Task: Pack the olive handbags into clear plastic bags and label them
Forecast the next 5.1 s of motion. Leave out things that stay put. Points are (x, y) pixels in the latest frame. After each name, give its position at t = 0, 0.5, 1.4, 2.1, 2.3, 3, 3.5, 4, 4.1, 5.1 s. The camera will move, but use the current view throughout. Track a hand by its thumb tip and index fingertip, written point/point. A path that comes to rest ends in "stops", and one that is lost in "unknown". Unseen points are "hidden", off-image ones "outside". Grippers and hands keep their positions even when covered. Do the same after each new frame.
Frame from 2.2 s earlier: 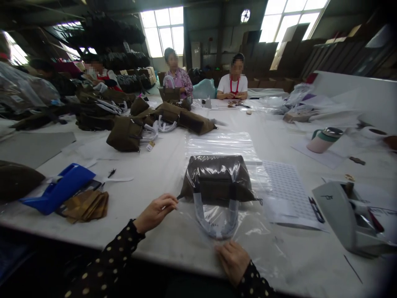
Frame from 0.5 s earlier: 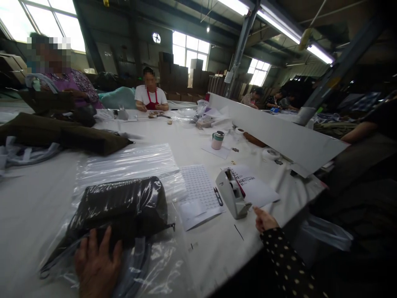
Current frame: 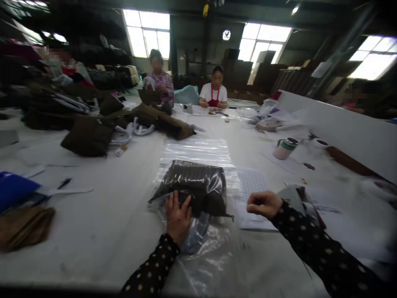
olive handbag wrapped in clear plastic: (192, 195) (187, 195) (192, 203) (191, 213) (190, 208) (188, 204) (187, 207) (182, 211) (182, 213) (179, 214)
left hand: (187, 207)/(189, 196) (188, 210)/(190, 197) (165, 257)/(171, 261) (186, 230)/(185, 211) (180, 225)/(182, 208) (183, 222)/(184, 206) (184, 221)/(178, 203) (182, 224)/(173, 206) stops
right hand: (246, 207)/(250, 211) (191, 174)/(197, 170) (230, 226)/(225, 227) (209, 249)/(207, 238) (206, 247)/(206, 228) (328, 227)/(335, 221) (334, 252)/(350, 266) (175, 226)/(184, 218) (172, 219)/(179, 211) (172, 210)/(185, 208)

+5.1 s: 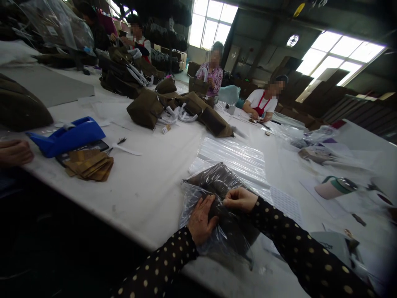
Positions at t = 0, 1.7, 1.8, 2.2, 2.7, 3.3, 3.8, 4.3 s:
olive handbag wrapped in clear plastic: (222, 209) (230, 208) (230, 208) (231, 209) (230, 210) (223, 210) (223, 208) (227, 211)
left hand: (216, 218)/(215, 198) (216, 218)/(219, 209) (216, 218)/(220, 208) (215, 216)/(221, 207) (216, 216)/(216, 199) (214, 218)/(218, 207) (215, 218)/(221, 208) (180, 205)/(178, 204)

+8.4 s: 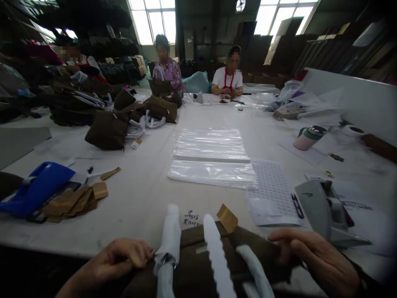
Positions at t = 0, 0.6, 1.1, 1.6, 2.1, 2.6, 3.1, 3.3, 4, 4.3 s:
olive handbag with hang tag: (208, 265) (217, 276) (221, 278) (213, 275) (211, 219) (206, 214) (205, 213) (207, 209) (204, 193) (204, 193)
left hand: (135, 259)/(132, 253) (182, 234)/(187, 236) (181, 237)/(185, 240) (175, 233)/(172, 229) (186, 220)/(177, 196) (192, 211)/(200, 196) (202, 211)/(204, 191) (186, 194)/(192, 186) (198, 160)/(195, 162) (194, 165)/(194, 162)
right hand: (287, 238)/(269, 238) (251, 235)/(241, 232) (244, 221)/(242, 227) (244, 237)/(245, 224) (236, 217)/(245, 188) (227, 209)/(227, 191) (211, 211)/(210, 191) (222, 207)/(223, 183) (222, 171)/(221, 172) (226, 161)/(225, 166)

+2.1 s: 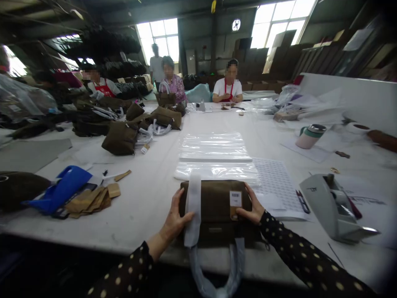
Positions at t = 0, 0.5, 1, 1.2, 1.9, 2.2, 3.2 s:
olive handbag with hang tag: (216, 214) (210, 209) (210, 209) (211, 203) (208, 188) stops
left hand: (191, 209)/(183, 188) (197, 201)/(204, 187) (206, 202)/(208, 185) (191, 185)/(196, 178) (202, 160)/(199, 162) (198, 165)/(198, 161) (197, 156)/(192, 154)
right hand: (238, 207)/(247, 181) (230, 201)/(229, 183) (215, 204)/(213, 186) (224, 197)/(224, 175) (225, 170)/(225, 170) (228, 160)/(228, 165) (238, 153)/(237, 155)

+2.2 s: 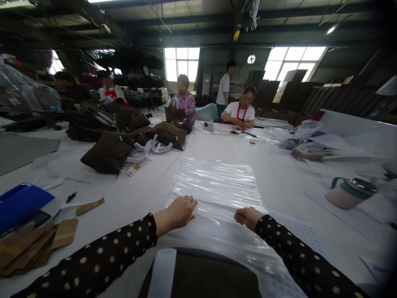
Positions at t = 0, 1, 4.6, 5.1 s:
clear plastic bag: (216, 223) (222, 218) hidden hidden
left hand: (194, 216)/(195, 209) (195, 201)/(189, 196) outside unknown
right hand: (238, 217)/(237, 223) (253, 208)/(251, 209) unknown

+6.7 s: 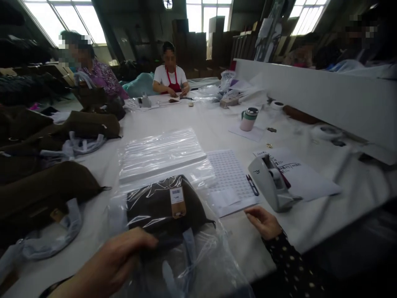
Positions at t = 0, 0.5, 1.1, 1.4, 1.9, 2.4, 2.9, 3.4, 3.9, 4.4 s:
olive handbag with hang tag: (164, 214) (158, 211) (158, 211) (158, 211) (158, 211) (158, 211) (158, 211) (153, 225) (156, 222) (160, 221)
clear plastic bag: (171, 236) (168, 236) (168, 236) (168, 236) (168, 236) (168, 236) (168, 236) (164, 232) (167, 229) (169, 228)
small label sticker: hidden hidden hidden hidden hidden (233, 209) (179, 205) (127, 200) (132, 198) hidden
left hand: (150, 245)/(167, 241) (223, 195)/(221, 186) (231, 188)/(229, 193) (238, 197)/(235, 198) (234, 198)/(233, 199) (230, 196)/(230, 198) (183, 246)/(188, 237) (116, 238)/(119, 223) (114, 235)/(114, 222) (112, 242)/(109, 227)
right hand: (247, 215)/(246, 212) (232, 194)/(235, 186) (232, 203)/(232, 200) (235, 202)/(237, 205) (235, 204)/(236, 202) (237, 209)/(237, 208) unknown

